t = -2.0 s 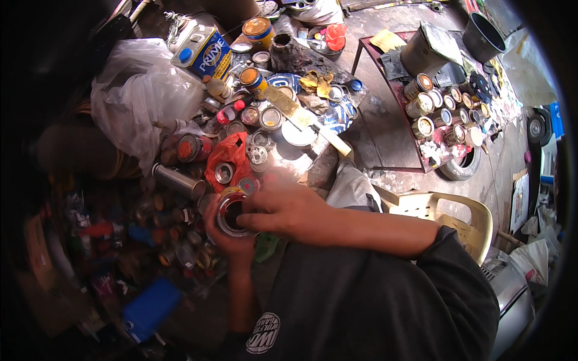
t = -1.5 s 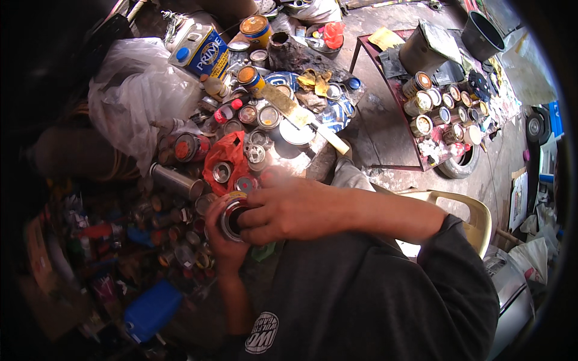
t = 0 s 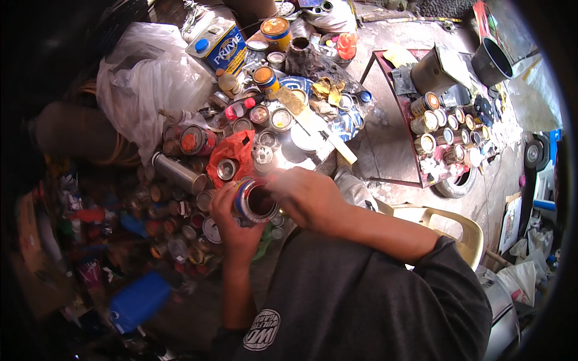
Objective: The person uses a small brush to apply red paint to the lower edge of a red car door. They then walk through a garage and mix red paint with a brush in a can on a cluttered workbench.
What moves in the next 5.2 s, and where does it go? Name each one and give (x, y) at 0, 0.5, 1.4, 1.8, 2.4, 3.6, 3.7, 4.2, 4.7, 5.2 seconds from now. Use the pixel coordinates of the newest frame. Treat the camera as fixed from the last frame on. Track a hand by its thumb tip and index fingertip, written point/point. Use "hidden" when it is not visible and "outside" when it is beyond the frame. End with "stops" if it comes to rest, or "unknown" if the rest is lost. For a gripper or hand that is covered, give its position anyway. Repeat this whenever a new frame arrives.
blue and yellow paint can: (256, 200) (261, 194) (254, 194) (252, 194) (255, 193) (248, 211) (248, 212) (250, 212) (243, 210) (239, 212)
flat metal stirring stick: (266, 198) (299, 179) (307, 160) (297, 166) (288, 178) (286, 184) (286, 184) (286, 183) (285, 180) (305, 168)
left hand: (267, 210)/(235, 187) (275, 204)/(262, 183) (264, 201)/(246, 182) (263, 201)/(245, 181) (261, 203)/(242, 184) (264, 211)/(230, 204) (264, 211)/(229, 205) (266, 211)/(230, 204) (262, 210)/(226, 205) (264, 215)/(231, 207)
right hand: (277, 201)/(271, 187) (298, 177)/(297, 176) (321, 152)/(322, 150) (310, 164)/(309, 159) (300, 183)/(294, 175) (296, 189)/(289, 181) (296, 189)/(289, 181) (297, 189)/(290, 182) (293, 185)/(290, 178) (322, 161)/(321, 160)

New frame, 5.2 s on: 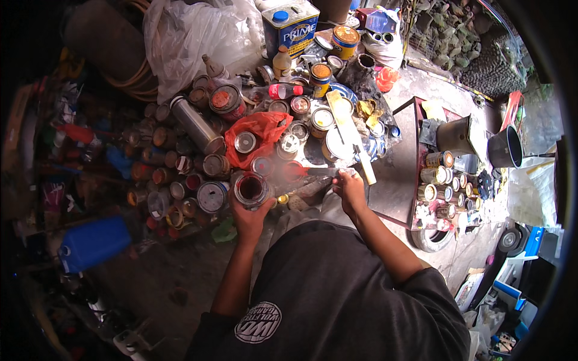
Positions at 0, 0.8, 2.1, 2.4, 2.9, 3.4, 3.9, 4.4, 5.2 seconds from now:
blue and yellow paint can: (250, 189) (279, 184) (269, 173) (272, 170) (263, 173) (252, 180) (249, 186) (290, 153) (316, 154)
flat metal stirring stick: (322, 171) (315, 181) (323, 166) (331, 162) (314, 168) (309, 173) (305, 170) hidden hidden
left hand: (274, 200)/(243, 180) (288, 190)/(260, 170) (279, 182)/(268, 156) (275, 183)/(260, 159) (276, 185)/(249, 163) (272, 192)/(240, 172) (273, 198)/(244, 177) (304, 168)/(287, 139) (311, 165)/(311, 139)
right hand: (341, 171)/(340, 170) (335, 190)/(337, 174) (352, 166)/(351, 166) (356, 162)/(355, 163) (328, 175)/(329, 166) (319, 182)/(316, 175) (313, 176)/(312, 171) (309, 193)/(301, 182) (310, 192)/(302, 183)

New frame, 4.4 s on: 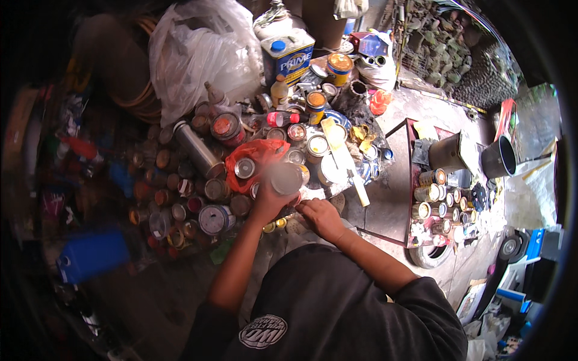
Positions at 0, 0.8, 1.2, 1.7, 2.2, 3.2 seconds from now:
blue and yellow paint can: (285, 180) (310, 179) (310, 173) stops
flat metal stirring stick: hidden hidden (300, 199) hidden hidden (428, 228)
small open can of red paint: (294, 199) (292, 198) (291, 198) (293, 198) (298, 196) (390, 223)
left hand: (299, 193)/(283, 166) (307, 190)/(306, 165) (282, 191)/(283, 171) (308, 212)/(280, 200) (306, 202)/(285, 194) (391, 241)/(402, 206)
right hand: (305, 217)/(297, 207) (305, 216)/(298, 207) (308, 209)/(303, 199) (298, 201)/(296, 196) (302, 197)/(300, 192) (426, 245)/(434, 233)

